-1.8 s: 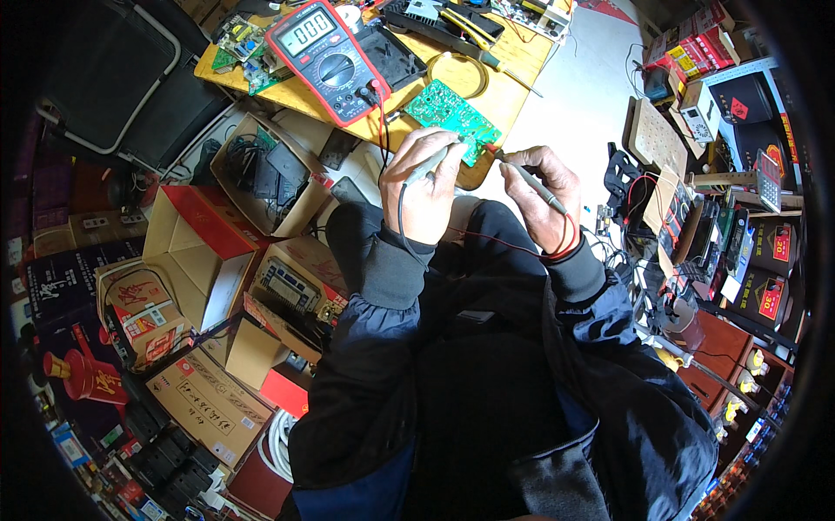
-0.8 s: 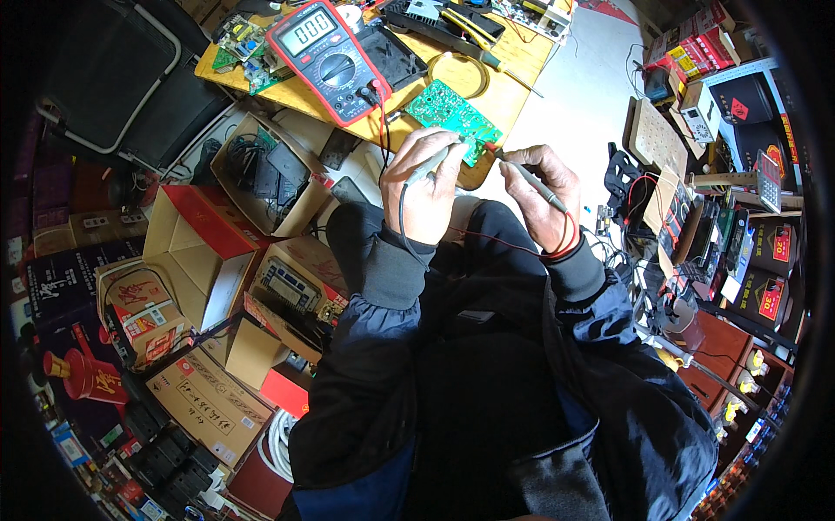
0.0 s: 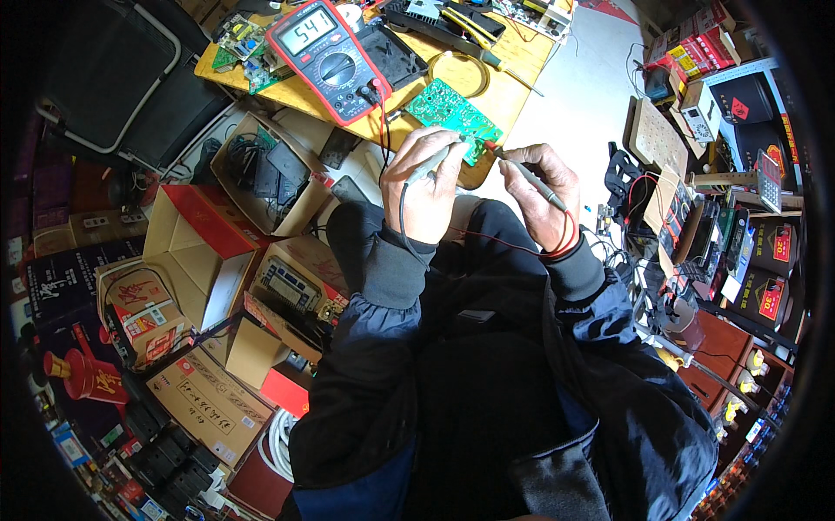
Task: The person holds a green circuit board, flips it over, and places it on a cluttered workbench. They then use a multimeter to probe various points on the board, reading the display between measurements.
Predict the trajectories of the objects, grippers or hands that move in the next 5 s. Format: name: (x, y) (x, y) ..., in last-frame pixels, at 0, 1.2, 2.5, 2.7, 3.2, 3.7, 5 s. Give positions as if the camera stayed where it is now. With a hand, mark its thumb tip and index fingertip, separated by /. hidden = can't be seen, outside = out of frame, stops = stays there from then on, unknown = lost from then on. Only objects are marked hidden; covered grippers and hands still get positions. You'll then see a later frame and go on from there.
gray multimeter probe with red tip and lead: (534, 181) (527, 181) (538, 174) (540, 171) (539, 173) (540, 174) (540, 197)
gray multimeter probe with black lead: (429, 164) (382, 229) (422, 177) (422, 177) (422, 176) (422, 177) (394, 206)
left hand: (457, 152)/(458, 140) (411, 206)/(409, 188) (454, 158)/(449, 143) (453, 158)/(449, 144) (453, 158)/(449, 144) (454, 159)/(450, 145) (420, 185)/(417, 167)

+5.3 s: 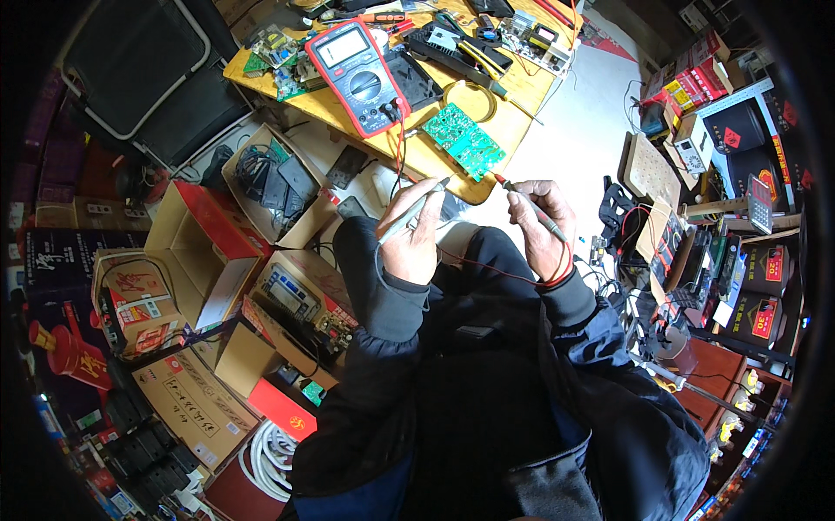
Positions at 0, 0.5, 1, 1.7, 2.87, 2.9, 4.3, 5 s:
gray multimeter probe with red tip and lead: (535, 212) (525, 198) (524, 198) (536, 212) (527, 246) (526, 247) (424, 255) (406, 284)
gray multimeter probe with black lead: (410, 214) (426, 192) (427, 192) (410, 211) (416, 275) (415, 275) (411, 251) (395, 283)
left hand: (437, 199)/(433, 182) (455, 179)/(450, 163) (454, 180)/(452, 163) (437, 194)/(437, 183) (440, 259)/(440, 243) (442, 262)/(443, 244) (413, 283)/(403, 249) (388, 268)/(404, 267)
right hand: (512, 199)/(513, 192) (505, 189)/(505, 180) (502, 188)/(503, 182) (516, 201)/(515, 195) (503, 234)/(503, 224) (502, 236)/(501, 227) (430, 282)/(436, 270) (470, 201)/(504, 162)

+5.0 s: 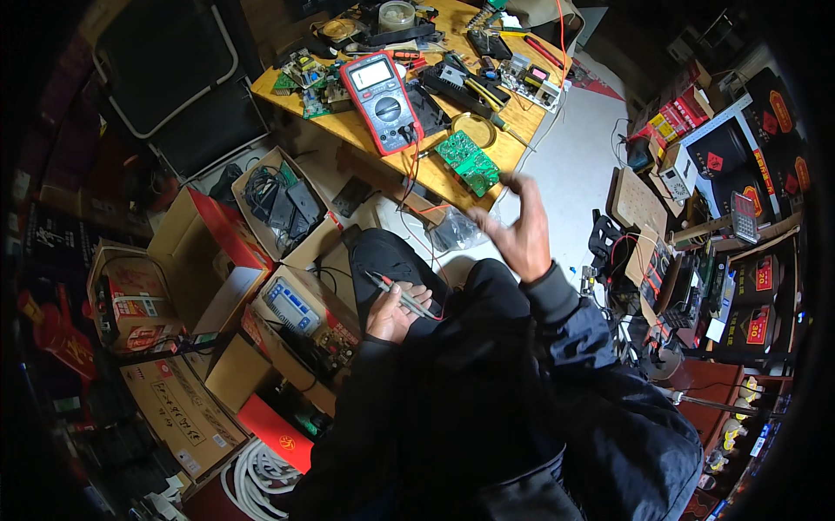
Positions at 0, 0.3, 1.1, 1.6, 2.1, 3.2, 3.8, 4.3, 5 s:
green circuit board: (468, 163) (471, 159) (543, 171) (541, 177) (537, 179) (530, 183) stops
right hand: (474, 213)/(503, 179) (472, 184)/(495, 139) (569, 190)/(530, 170) (567, 191)/(527, 175) (558, 193)/(522, 178) (552, 198)/(514, 177) (552, 195)/(517, 175) (553, 198)/(514, 179) (554, 197)/(517, 181)

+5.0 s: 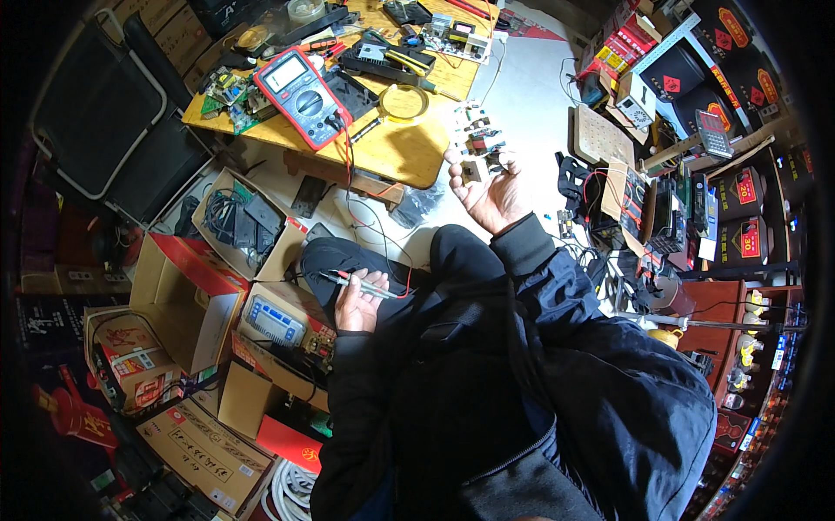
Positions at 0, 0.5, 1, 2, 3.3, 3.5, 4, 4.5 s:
green circuit board: (475, 141) (473, 145) (472, 145) (466, 146) (409, 151) (401, 151) stops
gray multimeter probe with red tip and lead: (368, 285) (369, 285) (369, 285) (369, 285) (371, 285) (371, 285) (405, 245) (434, 225)
gray multimeter probe with black lead: (357, 285) (358, 286) (358, 287) (358, 286) (360, 285) (360, 285) (388, 242) (383, 235)
left hand: (349, 278)/(363, 270) (350, 278)/(364, 270) (349, 278)/(363, 271) (350, 277)/(363, 270) (355, 276)/(368, 271) (357, 275)/(369, 271) (386, 232)/(409, 222) (374, 210)/(405, 224)
right hand: (503, 149)/(460, 142) (498, 151)/(463, 146) (498, 150)/(468, 145) (495, 146)/(455, 140) (445, 176)/(445, 148) (432, 178)/(436, 148) (418, 261)/(431, 248) (451, 237)/(421, 214)

